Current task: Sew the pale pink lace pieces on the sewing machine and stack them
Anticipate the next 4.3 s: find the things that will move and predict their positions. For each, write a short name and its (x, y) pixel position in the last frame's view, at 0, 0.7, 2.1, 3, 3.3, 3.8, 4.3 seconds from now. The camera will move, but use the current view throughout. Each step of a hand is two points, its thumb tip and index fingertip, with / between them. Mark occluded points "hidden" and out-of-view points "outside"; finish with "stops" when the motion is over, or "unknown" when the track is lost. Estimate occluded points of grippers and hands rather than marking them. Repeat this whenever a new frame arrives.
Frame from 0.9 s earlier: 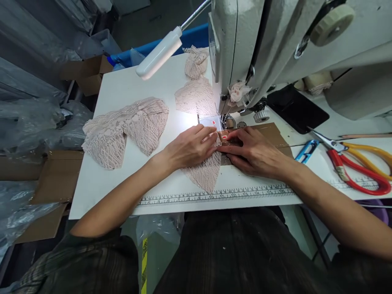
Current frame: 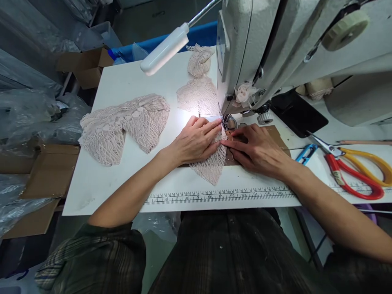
pale pink lace piece: (210, 160) (211, 160) (211, 147) (211, 136) (212, 137) (209, 137) (209, 133)
left hand: (219, 144)/(222, 130) (218, 144)/(223, 130) (223, 141)/(223, 128) (218, 153)/(219, 147) (219, 151)/(222, 140) (220, 166)/(216, 164) (220, 163)/(218, 163)
right hand: (232, 151)/(222, 146) (233, 151)/(223, 146) (231, 144)/(224, 136) (240, 141)/(228, 135) (236, 147)/(222, 146) stops

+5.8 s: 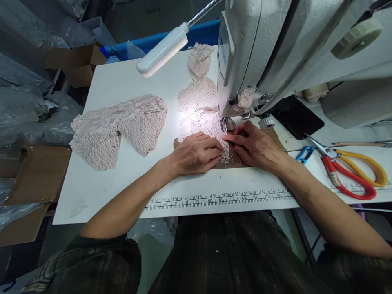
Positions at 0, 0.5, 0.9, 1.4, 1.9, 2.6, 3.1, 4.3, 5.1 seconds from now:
pale pink lace piece: (206, 128) (204, 126) (205, 125) (205, 124) (204, 120) (202, 116) (201, 113) (200, 109) (204, 106)
left hand: (222, 155)/(220, 157) (222, 150)/(222, 152) (221, 150)/(221, 151) (221, 152)/(221, 153) (219, 153)/(222, 149) (221, 151)/(218, 143) (222, 149)/(220, 138) (221, 147)/(220, 129) (213, 133)/(215, 113)
right hand: (234, 145)/(222, 139) (234, 146)/(222, 139) (240, 141)/(227, 134) (238, 147)/(223, 147) (236, 145)/(221, 141) (234, 146)/(222, 139) (233, 143)/(222, 136) (240, 133)/(236, 130) (243, 132)/(239, 135)

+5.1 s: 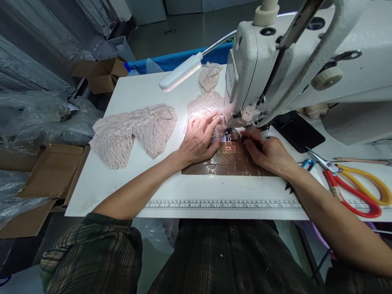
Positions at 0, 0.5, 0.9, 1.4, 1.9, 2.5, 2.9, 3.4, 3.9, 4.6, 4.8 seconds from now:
pale pink lace piece: hidden hidden hidden (139, 131) (136, 131) (140, 129) (136, 129) (195, 178) (198, 178) (204, 227) (228, 196)
pale pink lace piece: (206, 100) (203, 97) (201, 94) stops
right hand: (246, 142)/(243, 145) (246, 145)/(239, 143) (241, 154)/(236, 140) (241, 153)/(237, 141) (241, 152)/(237, 141) (241, 152)/(236, 140) (241, 153)/(236, 144) (199, 162)/(202, 157) (210, 161)/(207, 158) (246, 212)/(219, 194) (248, 182)/(233, 170)

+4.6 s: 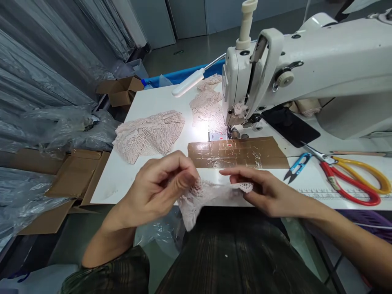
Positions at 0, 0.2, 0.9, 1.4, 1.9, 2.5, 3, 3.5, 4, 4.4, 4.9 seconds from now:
pale pink lace piece: (205, 196) (228, 182) (232, 168) (235, 160) (236, 154) (233, 159) (215, 168) (211, 164) (207, 162) (210, 162) (208, 158)
left hand: (199, 172)/(194, 186) (200, 150)/(197, 156) (211, 132)/(217, 128) (215, 171)/(225, 155) (213, 166)/(229, 156) (221, 178)/(228, 155) (211, 160)/(208, 144) (208, 155)/(203, 137) (206, 156)/(204, 141) (211, 170)/(209, 131) (211, 184)/(207, 183)
right hand: (244, 195)/(219, 177) (246, 170)/(233, 162) unknown

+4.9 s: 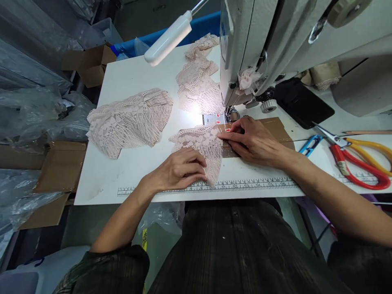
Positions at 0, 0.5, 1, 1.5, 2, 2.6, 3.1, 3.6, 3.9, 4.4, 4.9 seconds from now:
pale pink lace piece: (203, 148) (204, 146) (205, 146) (204, 147) (204, 151) (204, 156) (209, 152) (212, 149) (212, 148) stops
left hand: (208, 178)/(203, 177) (205, 175)/(206, 175) (206, 175)/(207, 173) (208, 177)/(205, 176) (215, 161)/(218, 152) (221, 152)/(220, 134) (222, 143)/(220, 127) (223, 135)/(226, 123) (222, 133)/(227, 122) (223, 134)/(228, 123) (224, 140)/(226, 133)
right hand: (230, 143)/(218, 138) (234, 141)/(219, 134) (236, 144)/(219, 139) (234, 152)/(220, 150) (233, 152)/(219, 151) (233, 151)/(219, 148) (234, 145)/(221, 143) (237, 140)/(225, 138) stops

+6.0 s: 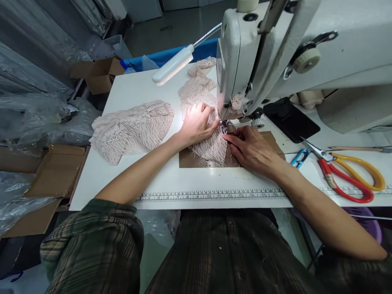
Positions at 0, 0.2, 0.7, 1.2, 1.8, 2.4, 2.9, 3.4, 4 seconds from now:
pale pink lace piece: (208, 143) (209, 141) (207, 137) (206, 135) (207, 133) (206, 134) (207, 135) (205, 131) (205, 128)
left hand: (218, 121)/(214, 117) (219, 118)/(210, 111) (217, 158)/(214, 159) (217, 152)/(218, 151) (217, 158)/(219, 158) (216, 161)/(218, 163) (220, 161)/(220, 162) (222, 158)/(219, 160) (220, 151)/(220, 153)
right hand: (230, 147)/(222, 139) (234, 147)/(224, 139) (241, 149)/(229, 143) (227, 155)/(225, 153) (229, 165)/(216, 163) (237, 151)/(222, 146) (236, 149)/(222, 145) (235, 150)/(223, 148) (232, 147)/(223, 138)

